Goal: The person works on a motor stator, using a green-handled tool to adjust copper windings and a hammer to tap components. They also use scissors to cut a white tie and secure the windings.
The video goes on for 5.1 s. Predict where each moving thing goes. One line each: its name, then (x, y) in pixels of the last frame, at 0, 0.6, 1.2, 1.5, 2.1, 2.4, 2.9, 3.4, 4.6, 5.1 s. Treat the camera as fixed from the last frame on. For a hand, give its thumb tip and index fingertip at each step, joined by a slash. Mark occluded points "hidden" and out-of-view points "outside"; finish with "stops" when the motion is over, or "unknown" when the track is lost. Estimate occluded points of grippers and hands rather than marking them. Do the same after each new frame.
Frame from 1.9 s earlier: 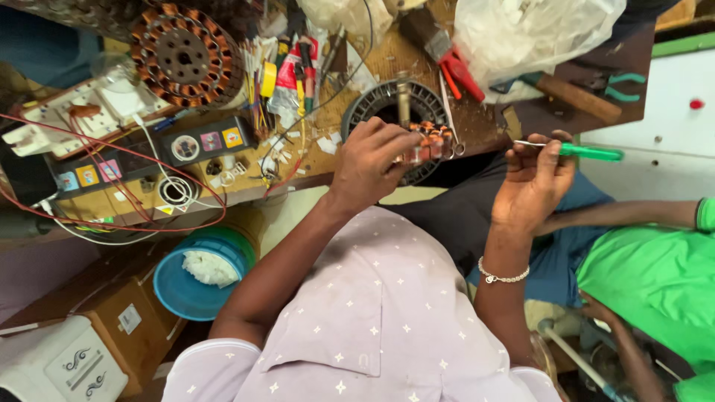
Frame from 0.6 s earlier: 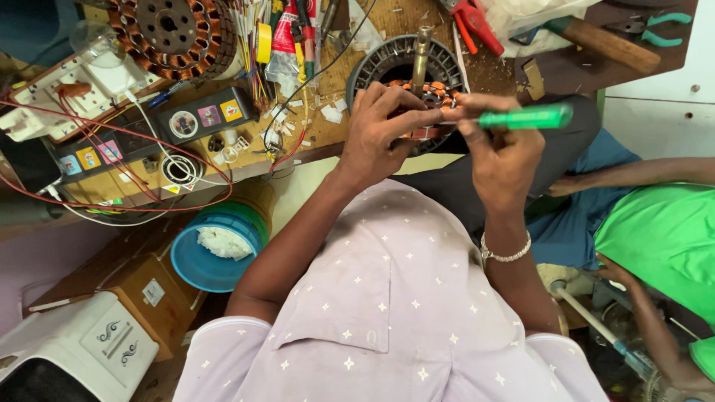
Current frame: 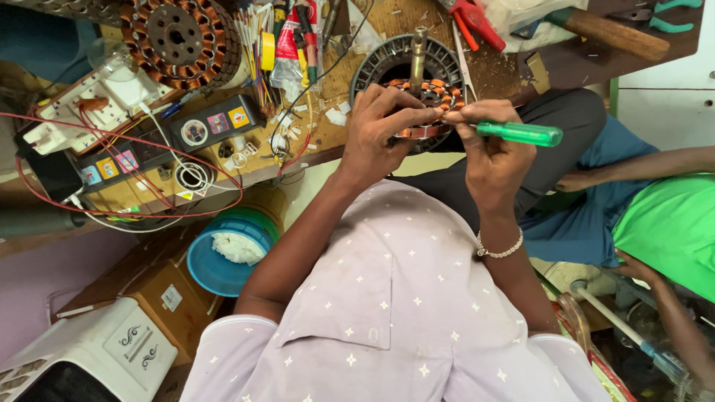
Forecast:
green-handled screwdriver: (505, 132) (508, 118) (525, 113) (517, 124) (499, 93) (503, 110) (500, 105) (503, 84) (514, 68) (519, 70)
copper-wound stator with shaft: (422, 109) (411, 114) (415, 113) (419, 113) (413, 114) (414, 114) (413, 115) (417, 113) (419, 86) (422, 85)
left hand: (422, 132)/(438, 110) (403, 132)/(402, 85) (406, 129)/(410, 103) (404, 129)/(412, 102) (419, 129)/(432, 104) (418, 128)/(430, 88) (423, 125)/(438, 100) (429, 128)/(434, 96) (431, 100)/(433, 64) (431, 95)/(434, 62)
right hand: (459, 120)/(467, 112) (457, 117)/(469, 105) (471, 113)/(484, 96) (468, 114)/(485, 107) (448, 103)/(461, 81) (451, 109)/(464, 91) (450, 107)/(458, 87) (449, 98)/(462, 71) (463, 77)/(471, 65) (470, 71)/(480, 61)

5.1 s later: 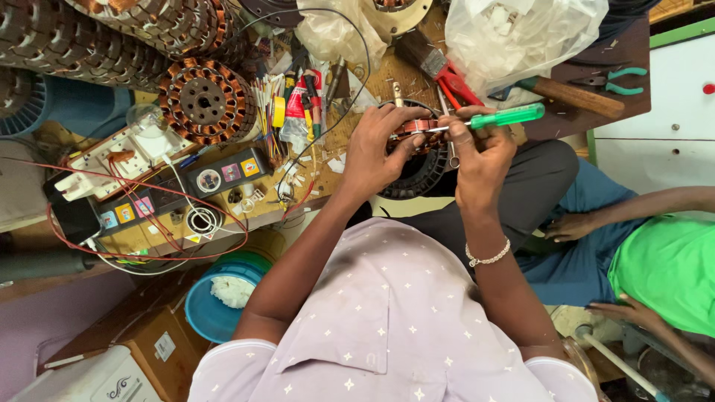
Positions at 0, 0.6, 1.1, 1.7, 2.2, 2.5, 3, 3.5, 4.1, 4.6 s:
green-handled screwdriver: (494, 118) (486, 129) (491, 125) (524, 122) (506, 126) (486, 126) (482, 132) (482, 135) (484, 150) (498, 152)
copper-wound stator with shaft: (413, 131) (412, 130) (415, 132) (394, 134) (409, 137) (404, 139) (404, 139) (404, 140) (404, 146) (411, 157)
left hand: (421, 139)/(423, 112) (421, 137)/(423, 110) (422, 138)/(421, 114) (394, 148)/(389, 113) (409, 153)/(413, 118) (414, 146)/(416, 118) (415, 146)/(413, 109) (411, 145)/(412, 122) (412, 153)/(411, 127) (417, 180)/(416, 152)
right hand: (453, 119)/(461, 111) (447, 128)/(454, 123) (449, 125)/(456, 120) (520, 117)/(514, 108) (467, 127)/(470, 119) (444, 127)/(449, 122) (441, 129)/(446, 124) (440, 136)/(445, 130) (438, 146)/(449, 143) (461, 153)/(469, 147)

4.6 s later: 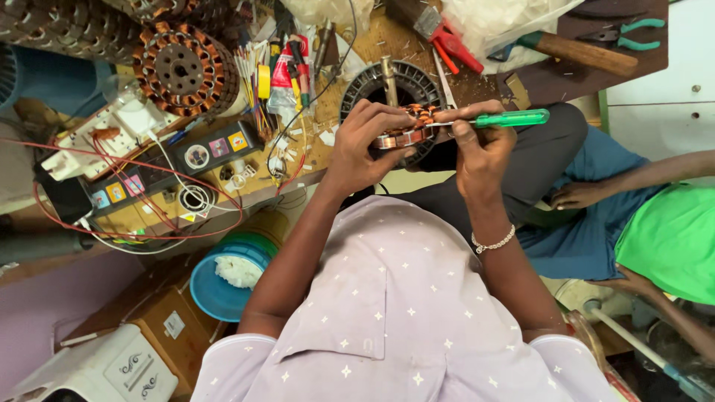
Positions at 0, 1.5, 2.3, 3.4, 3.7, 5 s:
green-handled screwdriver: (497, 119) (478, 126) (452, 128) (477, 101) (468, 123) (519, 125)
copper-wound stator with shaft: (404, 127) (394, 130) (395, 132) (397, 109) (395, 108) (390, 115)
left hand: (411, 152)/(409, 122) (397, 146)/(399, 120) (398, 145)/(405, 116) (406, 121)/(400, 89) (405, 117)/(401, 87) (382, 119)/(382, 95)
right hand: (457, 122)/(466, 115) (434, 127)/(441, 120) (410, 122)/(412, 109) (433, 105)/(437, 94) (423, 112)/(425, 103) (492, 126)/(484, 120)

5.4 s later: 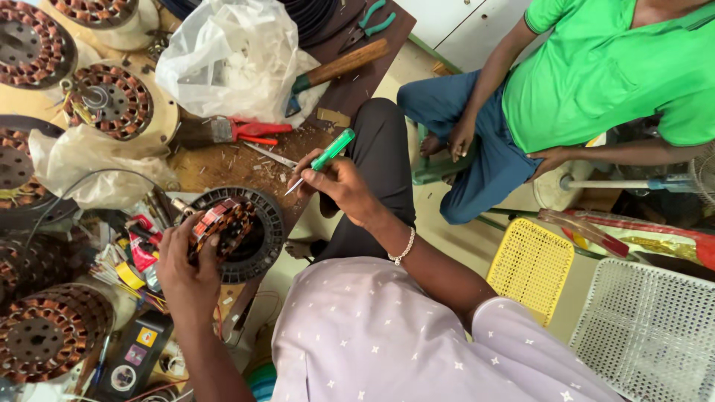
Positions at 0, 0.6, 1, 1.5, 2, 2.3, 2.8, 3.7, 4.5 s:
green-handled screwdriver: (325, 156) (387, 124) (407, 134) (472, 125) (453, 79) (452, 82) (429, 51) (389, 67) (349, 45)
copper-wound stator with shaft: (220, 227) (209, 229) (194, 227) (210, 218) stops
left hand: (211, 237)/(197, 216) (195, 238)/(183, 215) (187, 233)/(161, 208) (339, 231)/(341, 224) (340, 256)/(338, 254) (342, 264)/(337, 261) (352, 290)/(347, 279) (367, 286)/(363, 282) (357, 295)/(354, 292)
right hand: (305, 173)/(298, 172) (368, 128)/(366, 124) (389, 136)/(386, 134) (451, 123)/(447, 123) (437, 86)/(432, 87) (438, 87)/(432, 88) (411, 61)/(411, 64) (374, 78)/(371, 79) (357, 39)/(350, 44)

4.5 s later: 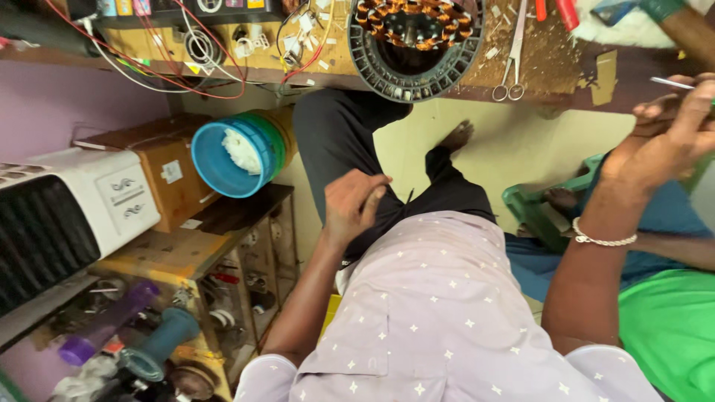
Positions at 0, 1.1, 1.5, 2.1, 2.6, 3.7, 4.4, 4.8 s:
green-handled screwdriver: (690, 88) outside outside outside outside outside outside (576, 13)
copper-wound stator with shaft: (413, 20) (413, 20) (413, 20) outside (398, 13) (386, 8) (380, 5) (388, 13)
left hand: (385, 185)/(386, 181) (376, 139)/(381, 134) (382, 49)/(394, 44) outside (387, 19)/outside (389, 11)/outside (389, 5)/outside (388, 28)/outside
right hand: (704, 95)/(690, 89) outside outside outside (676, 20)/(673, 18) outside outside (539, 23)/(540, 18)

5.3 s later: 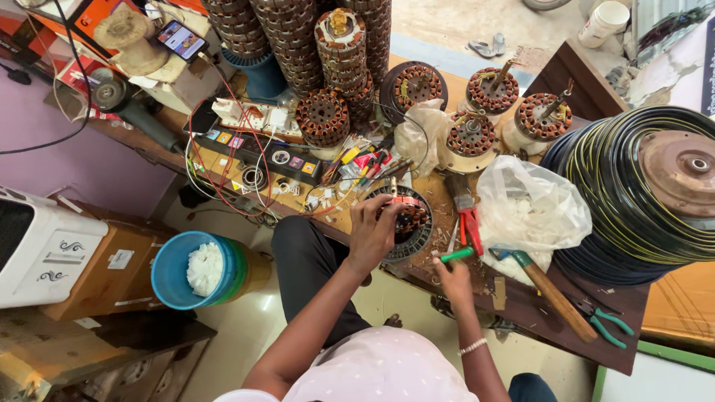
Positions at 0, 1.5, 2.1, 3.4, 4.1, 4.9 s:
left hand: (392, 217)/(401, 206) (320, 221)/(304, 205) (349, 229)/(362, 200) (381, 282)/(377, 280) (382, 284)/(384, 284) (384, 285)/(374, 283)
right hand: (437, 260)/(437, 259) (404, 200)/(400, 185) (473, 284)/(470, 280) (390, 284)/(390, 275) (391, 286)/(393, 285) (388, 278)/(389, 282)

